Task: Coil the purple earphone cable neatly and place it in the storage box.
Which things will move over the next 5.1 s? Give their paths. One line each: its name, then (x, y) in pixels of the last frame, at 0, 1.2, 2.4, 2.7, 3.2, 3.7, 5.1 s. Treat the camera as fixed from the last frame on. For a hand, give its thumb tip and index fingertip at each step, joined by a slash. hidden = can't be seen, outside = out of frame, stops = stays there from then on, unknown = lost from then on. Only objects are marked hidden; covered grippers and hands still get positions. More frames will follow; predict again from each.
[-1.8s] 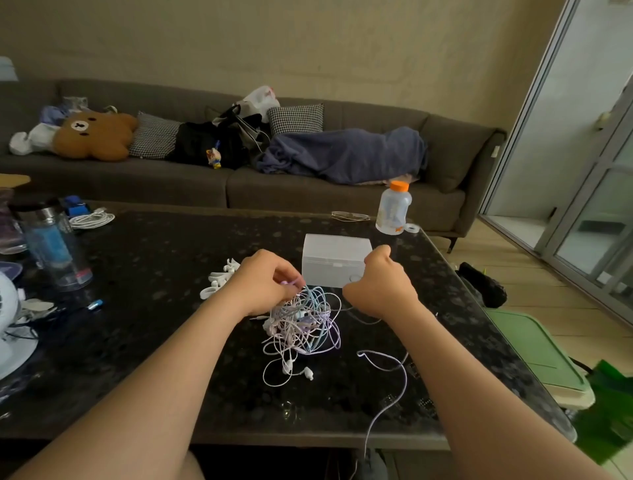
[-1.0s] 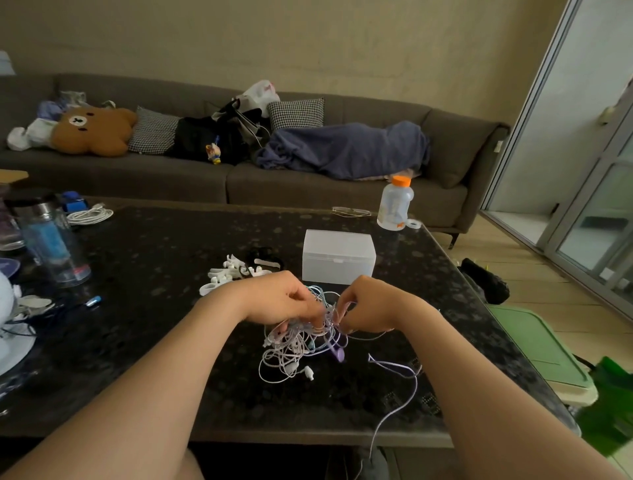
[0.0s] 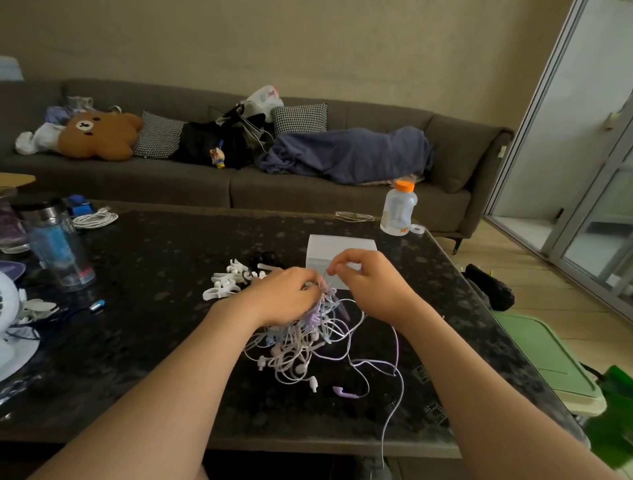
purple earphone cable: (368, 356) (366, 338) (367, 337) (364, 341) (364, 341) (364, 333) (376, 335)
tangled bundle of white, blue and pink earphones: (296, 334) (304, 330) (306, 331) (305, 337) (309, 337) (307, 337) (289, 349)
left hand: (323, 282)/(330, 291) (328, 295)/(327, 281) (337, 283)/(328, 285) (326, 295)/(312, 290) (342, 278)/(332, 279) (309, 261)/(323, 258) (373, 294)/(375, 255)
right hand: (340, 263)/(329, 272) (352, 232)/(343, 235) (366, 230)/(355, 235) (355, 230)/(343, 238) (361, 228)/(347, 238) (366, 228)/(352, 235) (374, 266)/(355, 230)

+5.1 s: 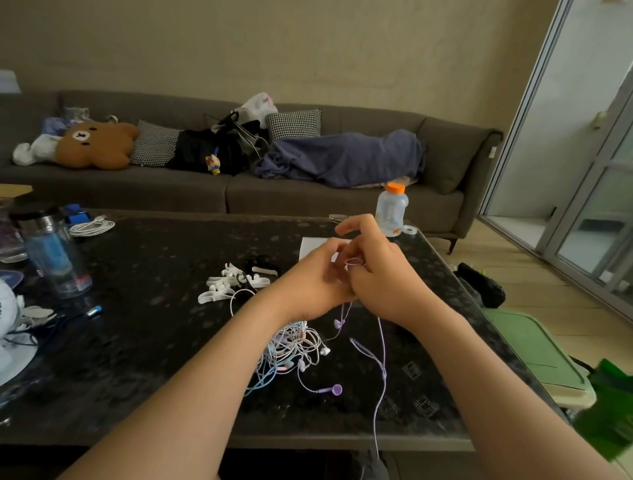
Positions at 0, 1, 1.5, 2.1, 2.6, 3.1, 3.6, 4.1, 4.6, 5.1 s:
purple earphone cable: (364, 332) (349, 268) (344, 304) (330, 291) (323, 288) (333, 268) (309, 298) (334, 271) (317, 256) (332, 265)
left hand: (361, 292)/(362, 254) (317, 236)/(330, 247) (331, 256)/(343, 269) (326, 249)/(341, 255) (306, 236)/(328, 249) (319, 238)/(335, 252) (306, 264)/(321, 264) (320, 278)/(346, 281) (310, 243)/(331, 242) (316, 270)/(345, 278)
right hand: (361, 265)/(341, 231) (373, 305)/(376, 300) (346, 254)/(331, 263) (341, 265)/(330, 272) (339, 280)/(335, 294) (361, 274)/(363, 277) (312, 331)/(320, 340) (360, 256)/(351, 268) (320, 277)/(321, 303) (361, 244)/(349, 257)

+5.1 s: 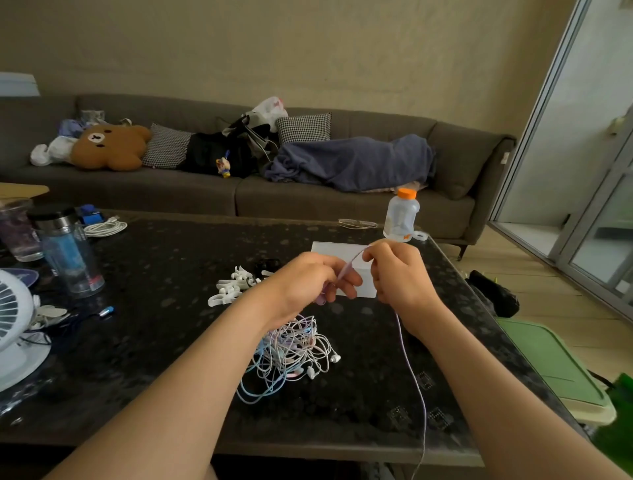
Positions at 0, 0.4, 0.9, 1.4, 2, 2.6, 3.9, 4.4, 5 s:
purple earphone cable: (344, 271) (331, 267) (338, 273) (343, 267) (346, 279) (333, 267) (346, 270) (340, 257) (347, 272)
left hand: (328, 276)/(357, 285) (326, 256)/(351, 250) (332, 274)/(351, 277) (335, 270)/(362, 255) (322, 287)/(352, 288) (318, 273)/(344, 270) (325, 272)/(355, 276) (324, 264)/(349, 245) (333, 280)/(361, 281)
right hand: (374, 250)/(363, 263) (326, 283)/(320, 301) (353, 268)/(347, 286) (347, 281)/(341, 295) (388, 233)/(374, 244) (329, 273)/(327, 297) (378, 230)/(372, 255) (341, 285)/(339, 307) (371, 255)/(359, 270)

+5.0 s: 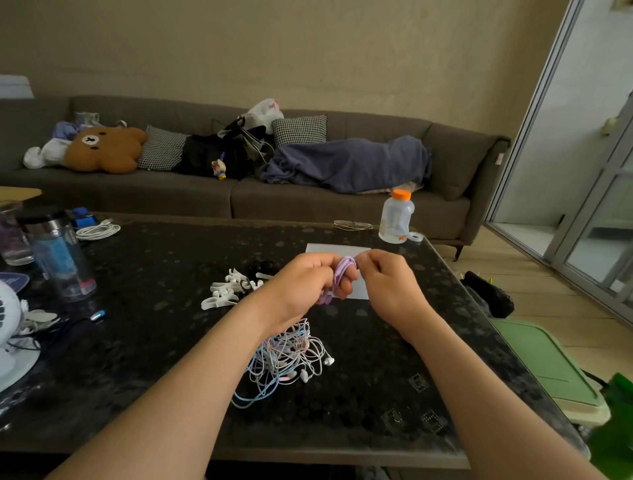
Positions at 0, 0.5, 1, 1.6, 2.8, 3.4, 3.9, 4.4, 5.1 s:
purple earphone cable: (339, 274) (330, 266) (328, 262) (328, 252) (263, 260) (275, 266) (297, 258) (313, 261) (319, 263)
black plastic clip: hidden hidden hidden hidden (276, 285) (301, 296) (327, 258) (330, 249) (342, 257)
left hand: (325, 282)/(353, 283) (320, 243)/(326, 263) (319, 236)/(329, 259) (314, 228)/(330, 249) (251, 251)/(269, 261) (264, 247)/(281, 255) (286, 237)/(305, 248) (308, 235)/(322, 247) (310, 236)/(328, 255)
right hand: (364, 256)/(352, 272) (339, 262)/(326, 276) (340, 260)/(319, 268) (337, 239)/(325, 254) (280, 302)/(269, 293) (289, 304)/(300, 295) (315, 251)/(324, 238) (326, 257)/(330, 234) (323, 256)/(329, 241)

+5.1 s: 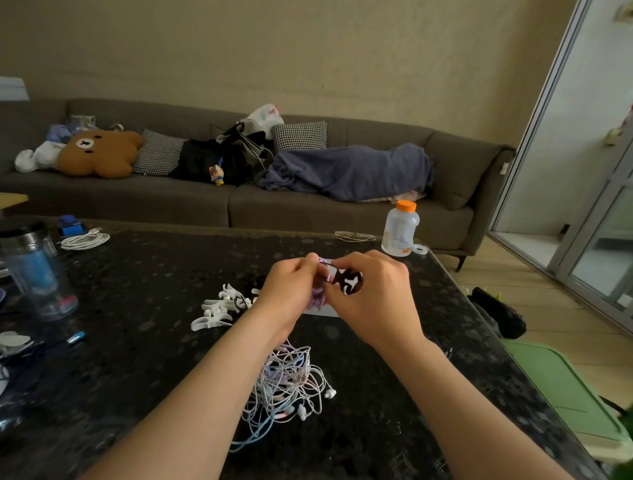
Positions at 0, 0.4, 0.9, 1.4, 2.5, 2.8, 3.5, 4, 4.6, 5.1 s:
purple earphone cable: (320, 285) (325, 283) hidden hidden hidden (323, 262) (335, 279) (333, 268) (329, 266) (331, 261)
black plastic clip: (346, 280) (338, 288) (341, 285) (338, 285) (336, 271) (336, 260) (335, 277) (336, 262) (330, 260) (331, 252)
left hand: (311, 255)/(330, 275) (321, 255)/(326, 278) (329, 258)/(324, 274) (323, 257)/(327, 269) (331, 266)/(336, 272) (331, 264)/(337, 250) (333, 257)/(347, 265) (324, 244)/(344, 255) (315, 242)/(342, 251) (314, 238)/(341, 247)
right hand: (326, 279)/(332, 261) (324, 292)/(317, 280) (325, 284)/(321, 272) (331, 286)/(315, 279) (328, 280)/(340, 239) (328, 267)/(336, 255) (348, 265)/(339, 254) (349, 262)/(347, 248) (344, 274)/(351, 251) (344, 271)/(335, 249)

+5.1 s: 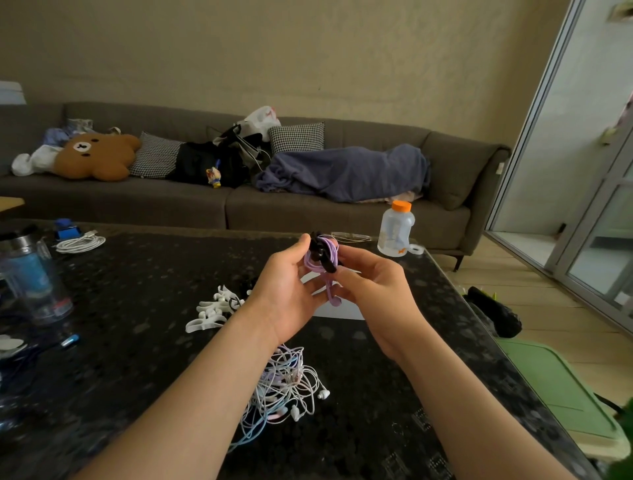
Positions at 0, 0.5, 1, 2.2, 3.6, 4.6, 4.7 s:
purple earphone cable: (322, 261) (325, 257) (328, 252) (316, 256) (316, 267) (342, 287) (342, 287)
black plastic clip: (322, 252) (327, 246) (333, 242) (316, 253) (316, 260) (325, 299) (328, 298)
left hand: (306, 239)/(333, 247) (312, 236)/(344, 249) (312, 232)/(339, 247) (299, 233)/(323, 243) (305, 241)/(323, 257) (337, 270)/(353, 289) (340, 269)/(355, 290)
right hand: (336, 271)/(327, 249) (340, 255)/(336, 251) (323, 276)/(333, 254) (336, 264)/(337, 257) (351, 267)/(344, 269) (345, 272)/(345, 258) (349, 268)/(349, 253)

